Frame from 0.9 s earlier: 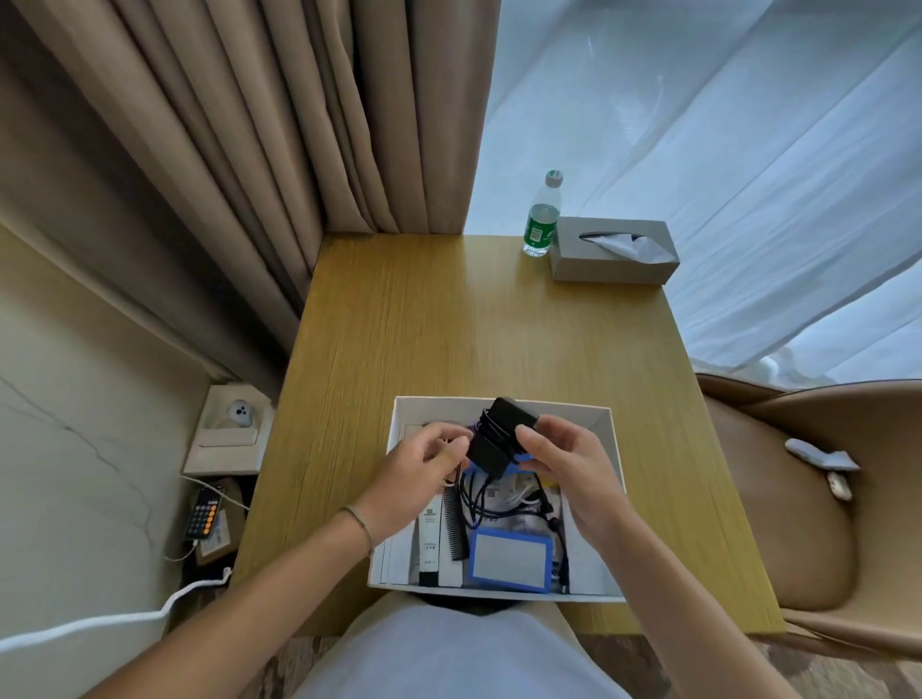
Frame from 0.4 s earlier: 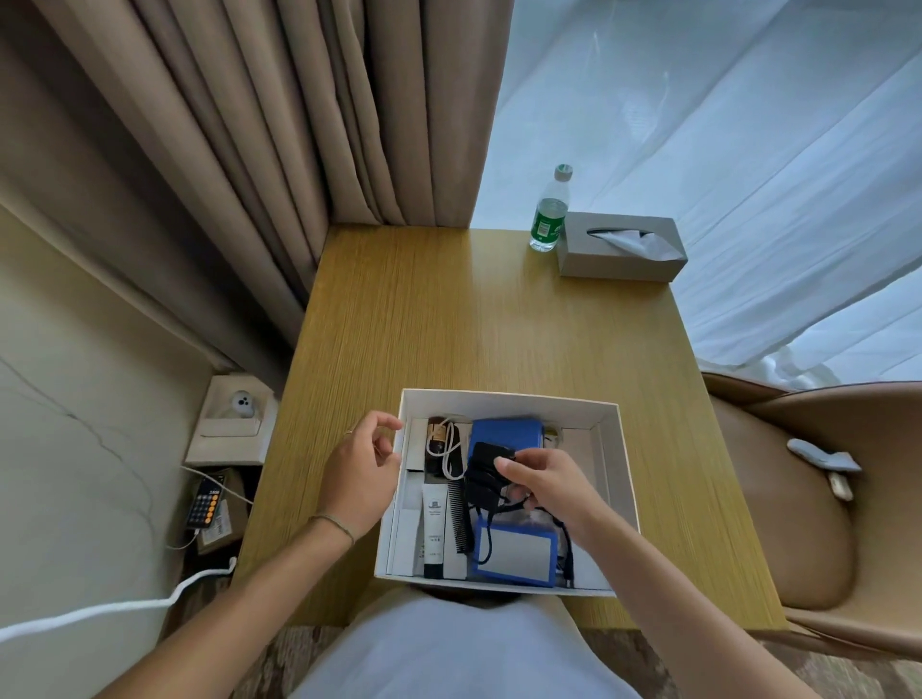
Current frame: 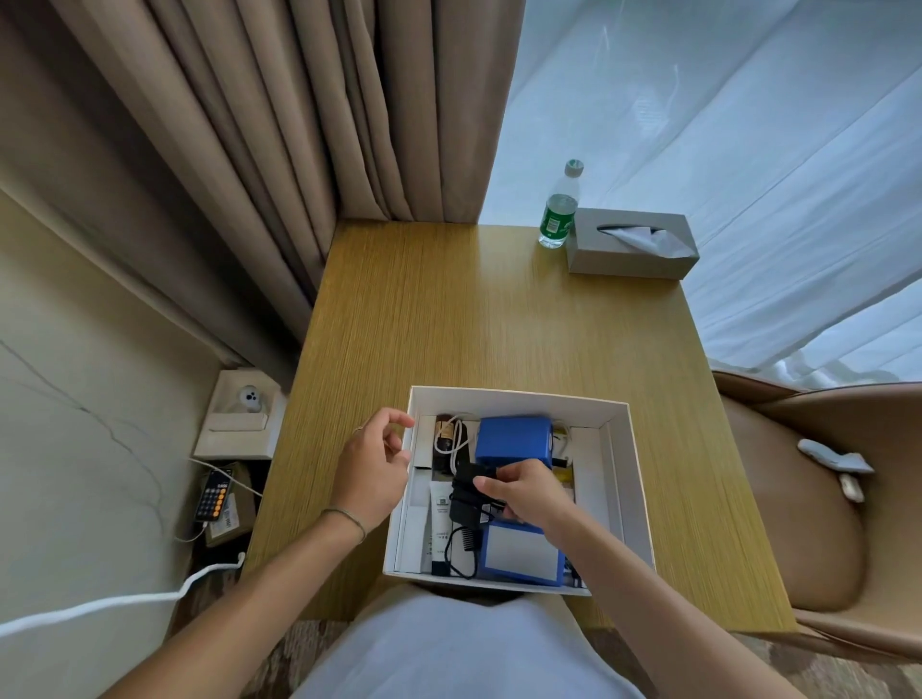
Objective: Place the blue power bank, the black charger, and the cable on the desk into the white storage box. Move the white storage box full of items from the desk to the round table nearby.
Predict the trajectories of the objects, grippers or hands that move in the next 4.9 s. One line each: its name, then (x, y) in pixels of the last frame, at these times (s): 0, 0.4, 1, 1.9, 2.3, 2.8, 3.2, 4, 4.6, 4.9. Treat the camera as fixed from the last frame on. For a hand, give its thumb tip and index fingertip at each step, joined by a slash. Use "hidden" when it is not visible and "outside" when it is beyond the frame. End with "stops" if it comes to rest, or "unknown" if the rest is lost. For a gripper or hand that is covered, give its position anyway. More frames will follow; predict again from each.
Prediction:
black charger with cable: (471, 493) (467, 495) (469, 494) (487, 469) (472, 481) (510, 594) outside hidden hidden hidden
white storage box with items: (519, 490) (519, 490) (519, 490) (534, 469) (526, 494) (558, 640) outside hidden hidden hidden
left hand: (403, 453)/(414, 427) (405, 451)/(412, 427) (417, 459)/(385, 489) (418, 441)/(403, 468) (415, 432)/(388, 448) (482, 500)/(443, 514) outside/(534, 692) outside unknown
right hand: (473, 476)/(483, 485) (477, 479)/(489, 497) (614, 459)/(642, 495) (646, 470)/(676, 515) (659, 528)/(677, 594) outside outside unknown

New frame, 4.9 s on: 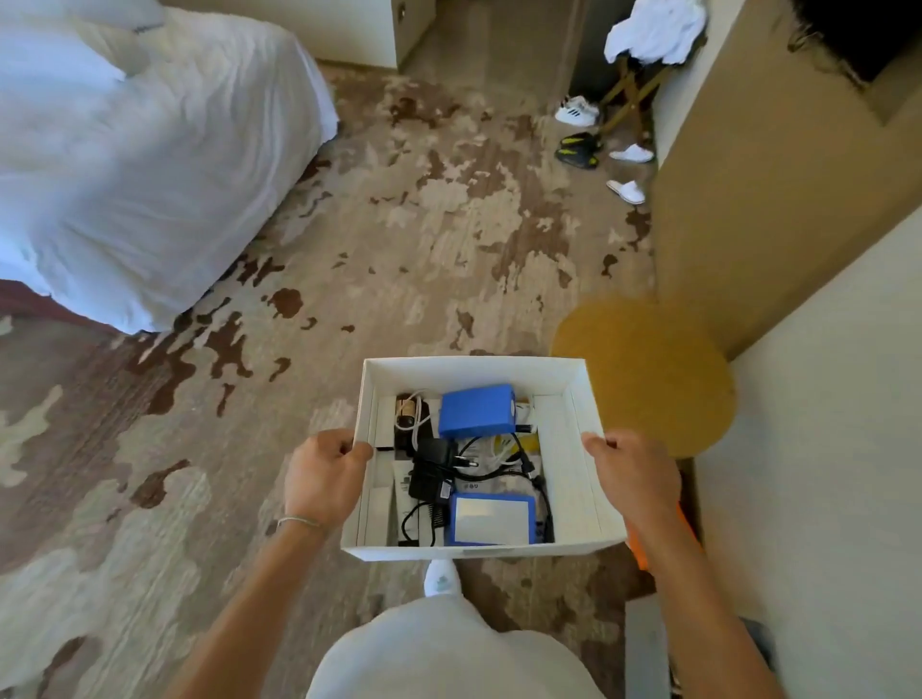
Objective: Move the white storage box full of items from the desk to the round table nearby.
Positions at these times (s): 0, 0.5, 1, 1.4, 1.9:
black charger with cable: (431, 470) (577, 382) (663, 344) (660, 338) (642, 347)
white storage box with items: (480, 457) (625, 380) (696, 341) (687, 338) (667, 350)
left hand: (364, 450)/(351, 474) (524, 353)/(518, 362) (608, 331)/(610, 333) (615, 329)/(618, 334) (605, 335)/(600, 343)
right hand: (587, 432)/(609, 472) (728, 386)/(747, 418) (774, 348)/(793, 365) (751, 347)/(764, 362) (721, 358)/(731, 375)

